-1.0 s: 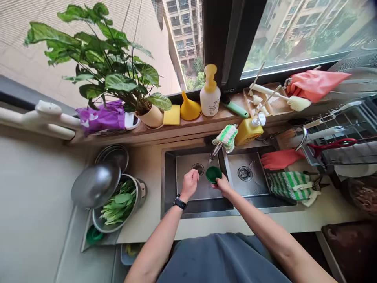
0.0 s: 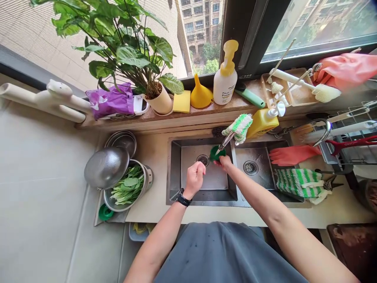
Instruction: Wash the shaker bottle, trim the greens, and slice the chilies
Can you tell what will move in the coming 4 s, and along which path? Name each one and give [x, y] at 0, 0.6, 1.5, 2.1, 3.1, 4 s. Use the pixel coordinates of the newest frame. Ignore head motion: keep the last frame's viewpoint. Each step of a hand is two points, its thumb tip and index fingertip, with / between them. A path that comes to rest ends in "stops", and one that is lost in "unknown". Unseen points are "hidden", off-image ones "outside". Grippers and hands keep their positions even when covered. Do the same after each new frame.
green shaker bottle: [217, 154] [215, 160] [223, 189] [229, 199] [214, 157] [210, 156]
left hand: [201, 163]/[203, 174] [203, 161]/[206, 166] [204, 159]/[206, 161] [212, 160]/[210, 165] [220, 165]/[211, 152] [218, 162]/[210, 150]
right hand: [215, 156]/[217, 154] [216, 163]/[217, 160] [219, 193]/[219, 175] [218, 193]/[222, 184] [216, 168]/[214, 156] unknown

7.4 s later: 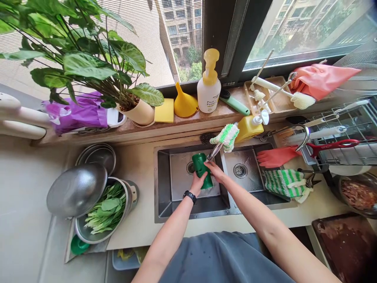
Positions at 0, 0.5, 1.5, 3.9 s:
green shaker bottle: [202, 171] [205, 168] [205, 167] [217, 197]
left hand: [206, 171]/[200, 168] [210, 176]/[201, 162] [210, 174]/[202, 161] [189, 197]/[193, 195]
right hand: [205, 163]/[204, 161] [203, 178]/[206, 162] [225, 168]/[222, 153] [223, 202]/[229, 189]

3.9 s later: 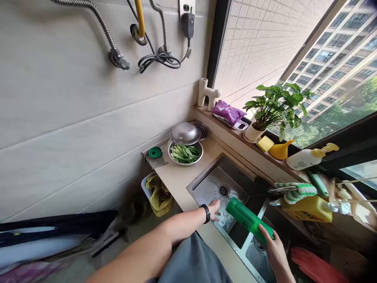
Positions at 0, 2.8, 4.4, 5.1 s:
green shaker bottle: [250, 221] [230, 212] [246, 246] [252, 241]
green shaker lid with black flip cap: [155, 153] [153, 152] [250, 207] [257, 206]
left hand: [223, 199]/[220, 203] [154, 153]/[152, 156] [237, 201]/[231, 193] [242, 194]/[243, 191]
right hand: [257, 226]/[263, 227] [226, 218]/[239, 212] [253, 267]/[244, 232] [255, 275]/[250, 232]

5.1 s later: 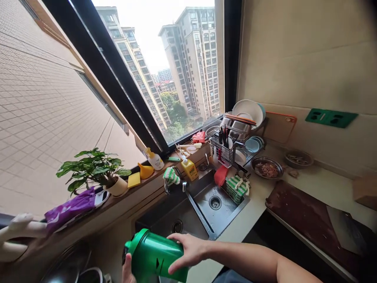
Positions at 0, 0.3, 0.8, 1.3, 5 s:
green shaker bottle: [161, 258] [169, 251] [172, 239] [158, 268] outside
green shaker lid with black flip cap: [135, 243] [140, 234] [129, 237] outside outside
steel colander of leafy greens: [90, 278] [90, 278] [90, 278] [90, 278] [166, 248]
left hand: [127, 252]/[139, 238] [121, 258]/[134, 244] [113, 269]/[133, 250] outside/[106, 273] unknown
right hand: [171, 275]/[165, 248] [171, 262]/[164, 243] [169, 242]/[165, 255] [151, 279]/[151, 270] [176, 257]/[180, 255]

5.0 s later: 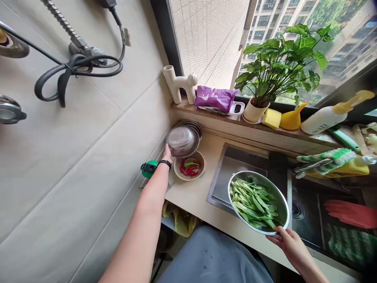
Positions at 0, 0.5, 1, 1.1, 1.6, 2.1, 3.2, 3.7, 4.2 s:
steel colander of leafy greens: [258, 203] [261, 203] [264, 205] [264, 205] [262, 197] [272, 204] [270, 270] [279, 282] outside
right hand: [270, 225]/[271, 226] [274, 228]/[276, 228] [276, 229]/[278, 230] [276, 229]/[277, 229] [272, 223]/[275, 225] [269, 226]/[268, 225] [254, 236]/[257, 237] [270, 248]/[267, 240] [271, 253]/[263, 245]

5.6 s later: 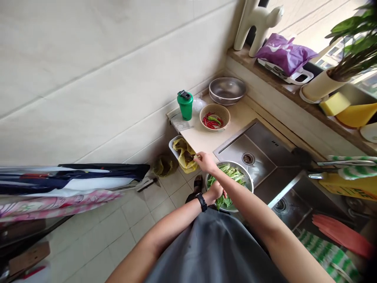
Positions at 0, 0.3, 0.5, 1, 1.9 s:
steel colander of leafy greens: hidden [225, 184] [226, 185] [228, 187] [231, 190]
right hand: [195, 160]/[196, 157] [229, 163]/[227, 162] [238, 178]/[235, 175] [235, 180]/[233, 178] [245, 183]/[238, 183]

